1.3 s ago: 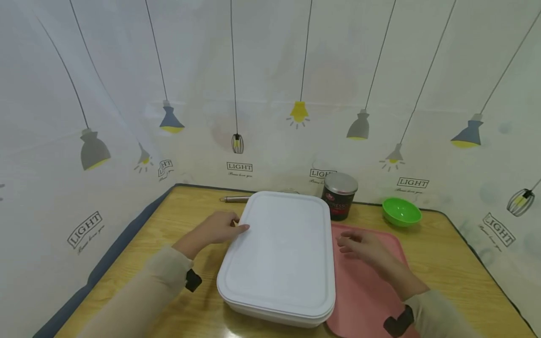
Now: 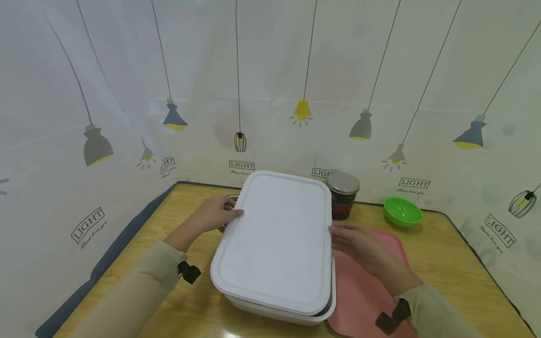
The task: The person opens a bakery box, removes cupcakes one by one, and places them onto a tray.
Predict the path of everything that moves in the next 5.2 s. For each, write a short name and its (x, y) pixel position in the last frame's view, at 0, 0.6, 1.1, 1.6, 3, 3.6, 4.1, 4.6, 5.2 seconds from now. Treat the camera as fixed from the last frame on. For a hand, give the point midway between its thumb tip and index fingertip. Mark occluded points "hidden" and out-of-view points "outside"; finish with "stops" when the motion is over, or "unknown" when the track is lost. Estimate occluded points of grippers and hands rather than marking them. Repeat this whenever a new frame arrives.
white rectangular box lid: (276, 238) (214, 233) (187, 231) (181, 231) (184, 248) stops
left hand: (243, 209) (185, 205) (159, 212) (153, 214) (196, 208) (253, 194) (259, 198) stops
right hand: (326, 224) (269, 221) (241, 219) (232, 218) (300, 200) (302, 211) (306, 219) (306, 228) (303, 230)

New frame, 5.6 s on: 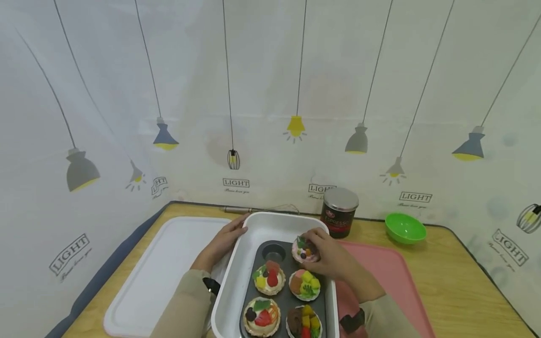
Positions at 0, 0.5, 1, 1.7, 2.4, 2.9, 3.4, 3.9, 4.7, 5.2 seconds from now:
pink-frosted berry cupcake: (306, 250) (336, 234) (354, 246) (353, 248) (347, 247) stops
right hand: (299, 246) (327, 229) (347, 241) (343, 240) (343, 241) (320, 239) (264, 273) stops

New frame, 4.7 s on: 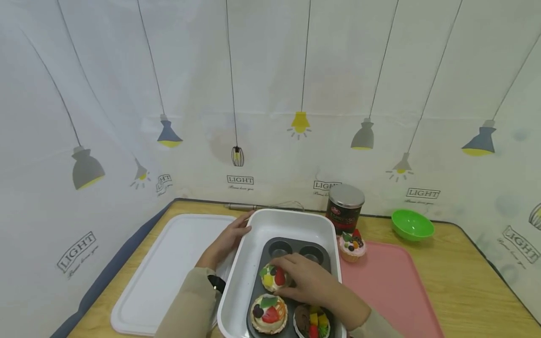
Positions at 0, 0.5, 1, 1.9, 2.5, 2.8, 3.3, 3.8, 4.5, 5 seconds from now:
cream cupcake with strawberry and yellow fruit: (275, 277) (274, 278) (274, 278) (278, 267) (343, 250) (374, 238) (389, 247) (385, 247) stops
right hand: (271, 273) (272, 274) (272, 274) (275, 262) (338, 245) (372, 233) (379, 238) (375, 239) stops

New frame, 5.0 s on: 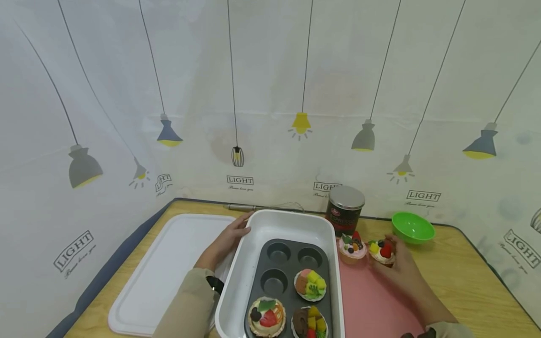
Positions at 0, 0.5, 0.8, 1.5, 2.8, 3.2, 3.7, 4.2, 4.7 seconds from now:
kiwi and mango cupcake: (310, 284) (310, 284) (310, 284) (311, 285) (311, 285) (310, 286) (310, 285) (318, 270) (379, 273)
right hand: (373, 242) (375, 237) (326, 252) (300, 279) (300, 280) (300, 281) (299, 280) (308, 263) (365, 262)

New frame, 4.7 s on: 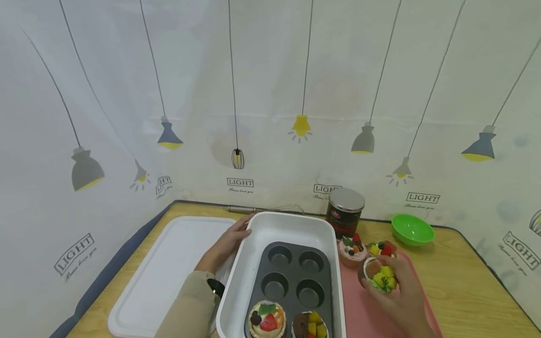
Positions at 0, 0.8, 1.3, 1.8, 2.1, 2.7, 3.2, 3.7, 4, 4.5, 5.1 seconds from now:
kiwi and mango cupcake: (380, 275) (373, 277) (370, 278) (367, 282) (365, 282) (362, 279) stops
right hand: (365, 264) (363, 269) (359, 271) (356, 269) (354, 272) (354, 270) (324, 280) (261, 313) (261, 315) stops

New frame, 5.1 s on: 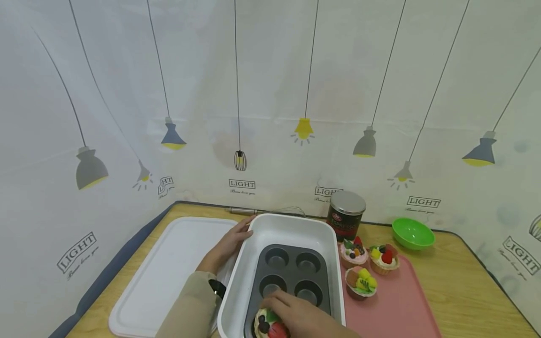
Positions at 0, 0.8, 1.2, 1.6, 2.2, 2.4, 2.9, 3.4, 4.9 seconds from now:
cream cupcake with strawberry, blackberry and leaf: (272, 326) (292, 292) (314, 278) (343, 268) (376, 266) (388, 267) (400, 274) (396, 282) (389, 281)
right hand: (264, 320) (285, 285) (306, 271) (334, 259) (361, 257) (373, 257) (385, 263) (380, 271) (384, 259)

